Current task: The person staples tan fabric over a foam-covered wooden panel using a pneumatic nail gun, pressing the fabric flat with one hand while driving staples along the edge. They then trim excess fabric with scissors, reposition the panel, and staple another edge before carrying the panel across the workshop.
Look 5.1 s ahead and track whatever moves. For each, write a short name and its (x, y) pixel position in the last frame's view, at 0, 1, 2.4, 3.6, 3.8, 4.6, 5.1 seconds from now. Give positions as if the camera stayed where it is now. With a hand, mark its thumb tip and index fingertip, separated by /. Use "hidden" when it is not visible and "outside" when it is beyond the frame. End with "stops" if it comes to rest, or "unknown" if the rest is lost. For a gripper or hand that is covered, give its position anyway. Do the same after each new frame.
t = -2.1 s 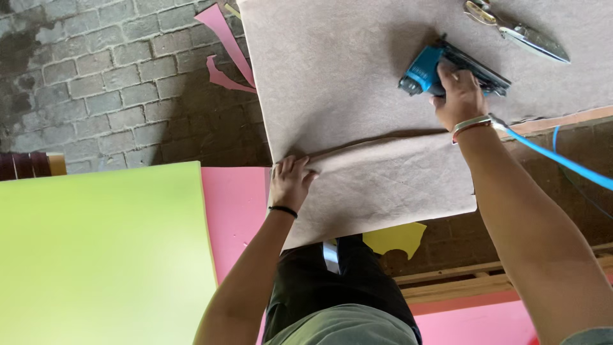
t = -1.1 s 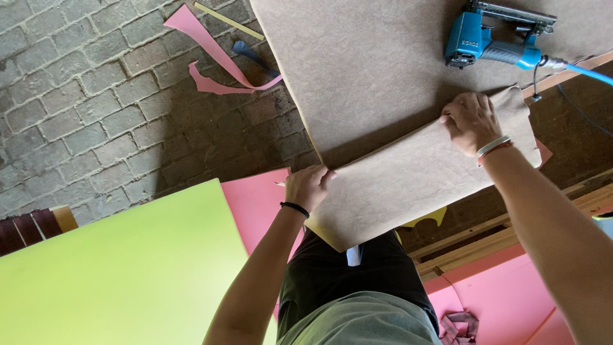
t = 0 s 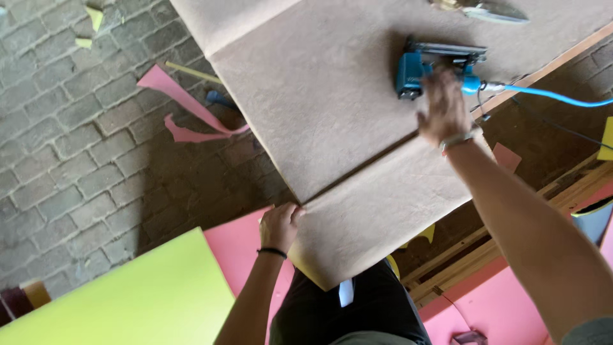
blue pneumatic staple gun: (433, 70) (338, 221) (472, 150) (415, 174) (401, 178) (353, 204) (333, 213)
small tan fabric piece: (383, 206) (390, 197) (390, 207) (383, 212) (377, 212) (395, 189) (389, 195)
left hand: (302, 207)/(295, 213) (294, 211)/(296, 211) (393, 192)/(389, 154) (367, 211)/(358, 173) (362, 218)/(350, 181) (338, 245)/(327, 210) (329, 253)/(320, 222)
right hand: (412, 112)/(426, 64) (329, 238)/(339, 240) (461, 160)/(468, 165) (405, 189)/(413, 192) (394, 191)/(399, 194) (349, 216)/(361, 222) (328, 228)/(341, 228)

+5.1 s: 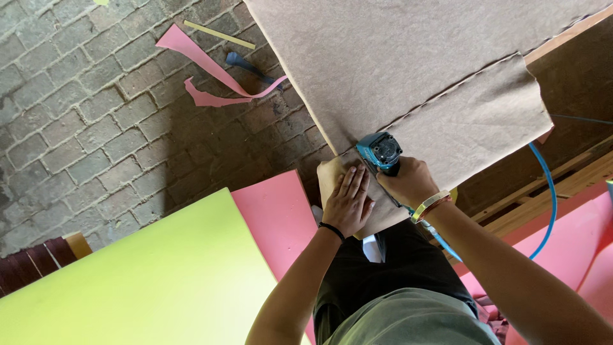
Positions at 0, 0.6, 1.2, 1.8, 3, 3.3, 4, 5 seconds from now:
blue pneumatic staple gun: (382, 160) (548, 174) (567, 128) (582, 121) (548, 47) (543, 52) (561, 79) (588, 128)
small tan fabric piece: (443, 142) (440, 164) (457, 149) (459, 138) (435, 145) (433, 146) (439, 148) (444, 151)
left hand: (374, 202)/(366, 172) (383, 155)/(372, 120) (495, 118)/(491, 81) (504, 115)/(488, 81) (541, 131)/(527, 91) (542, 131)/(527, 91) (544, 129)/(522, 93) (534, 139)/(523, 100)
right hand: (377, 175)/(389, 176) (526, 176)/(526, 181) (536, 138)/(544, 127) (548, 138)/(564, 127) (574, 64)/(579, 53) (574, 63)/(572, 51) (587, 90)/(580, 78) (612, 132)/(590, 120)

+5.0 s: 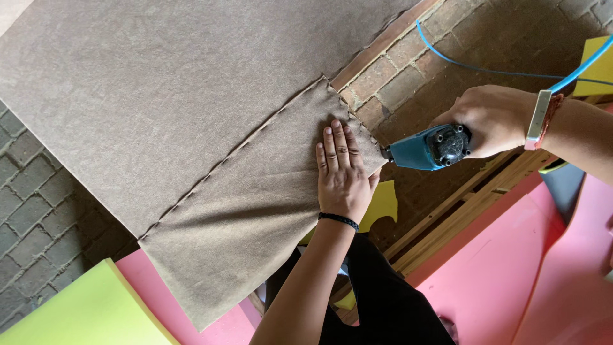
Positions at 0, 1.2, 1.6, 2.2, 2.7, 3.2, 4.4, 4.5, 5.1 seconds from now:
blue pneumatic staple gun: (431, 149) (235, 17) (237, 18) (237, 18) outside (290, 145) (304, 301) (298, 299) (284, 299)
small tan fabric piece: (263, 206) (267, 181) (249, 190) (259, 179) (274, 182) (259, 198) (264, 212) (263, 210) (261, 208)
left hand: (380, 167)/(343, 126) (185, 206)/(127, 196) (147, 240)/(148, 251) (161, 313)/(196, 261) (171, 319)/(165, 311) outside/(239, 279) (246, 310)/(249, 299) (243, 308)/(245, 293) (242, 303)/(245, 290)
right hand: (454, 152)/(430, 139) (257, 58)/(221, 26) (173, 257)/(146, 221) (154, 280)/(128, 252) (235, 42)/outside (291, 185)/(292, 155) (282, 334)/(288, 325) (277, 333)/(285, 319) (269, 331)/(275, 324)

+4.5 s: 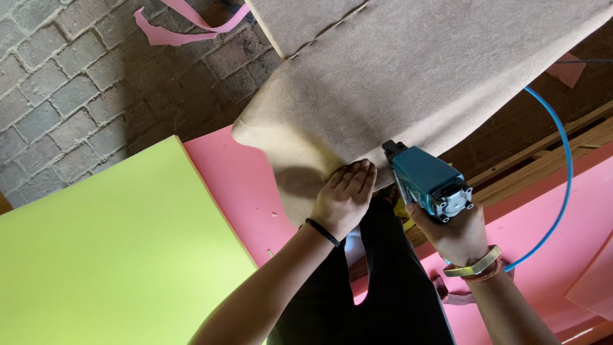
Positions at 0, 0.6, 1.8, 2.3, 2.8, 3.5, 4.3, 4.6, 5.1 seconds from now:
blue pneumatic staple gun: (429, 184) (406, 186) outside outside outside (272, 51) (281, 27) (284, 26) (309, 4)
small tan fabric piece: (402, 81) (397, 82) (409, 54) (409, 54) (384, 17) outside outside outside outside
left hand: (366, 182)/(371, 168) (363, 179)/(368, 167) (467, 197)/(466, 188) (588, 19)/(557, 14) (404, 76)/(392, 106) (344, 110)/(352, 100) (352, 121)/(363, 122) (350, 122)/(359, 122) (350, 124)/(357, 124)
right hand: (412, 208)/(420, 196) (396, 208)/(404, 203) outside outside outside (302, 6)/outside outside outside outside

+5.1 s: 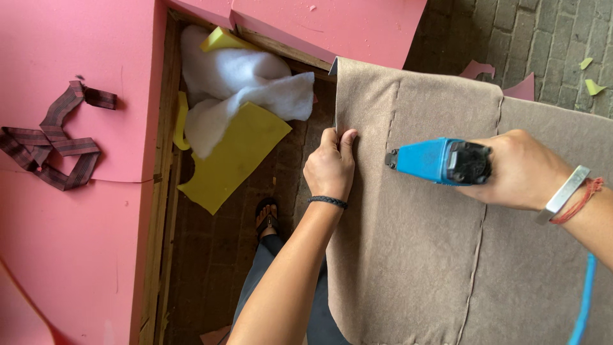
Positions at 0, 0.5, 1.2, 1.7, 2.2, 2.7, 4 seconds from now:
blue pneumatic staple gun: (441, 161) (435, 180) (428, 200) (432, 203) (427, 212) (428, 225) (422, 250)
small tan fabric piece: (410, 206) (407, 205) (411, 199) (412, 191) (410, 188) stops
left hand: (352, 130)/(340, 140) (352, 129)/(337, 139) (348, 187)/(344, 193) (348, 182)/(341, 197) (346, 182)/(339, 195) (347, 181)/(340, 193) (332, 239)/(327, 248)
right hand: (457, 185)/(463, 169) (447, 204)/(450, 183) (442, 223)/(444, 197) (446, 229)/(446, 205) (439, 235)/(433, 202) (441, 250)/(437, 220) (438, 274)/(433, 244)

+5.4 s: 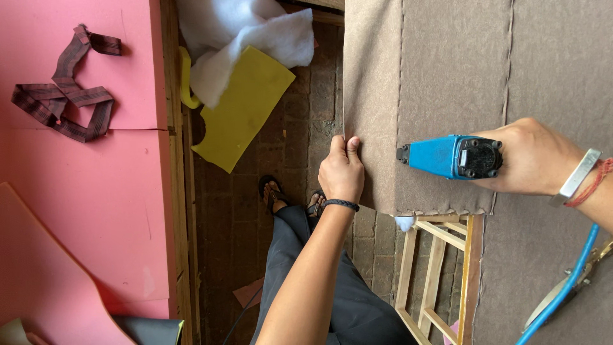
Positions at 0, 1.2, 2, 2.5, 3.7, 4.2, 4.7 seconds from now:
blue pneumatic staple gun: (452, 157) (447, 198) (449, 219) (461, 211) (503, 150) stops
small tan fabric piece: (426, 96) (424, 107) (424, 111) (423, 116) (380, 93) (396, 91) (387, 98)
brass-handled metal scissors: (567, 286) (567, 286) (567, 286) (567, 286) (567, 286) (522, 281) (523, 284)
left hand: (355, 137)/(347, 149) (354, 134)/(345, 144) (354, 135)/(345, 145) (352, 138)/(344, 148) (313, 145)/(302, 150) (349, 163)/(342, 160) (334, 173)/(327, 177)
right hand: (469, 177)/(462, 151) (463, 217)/(451, 184) (468, 238)/(451, 205) (479, 226)/(472, 187) unknown

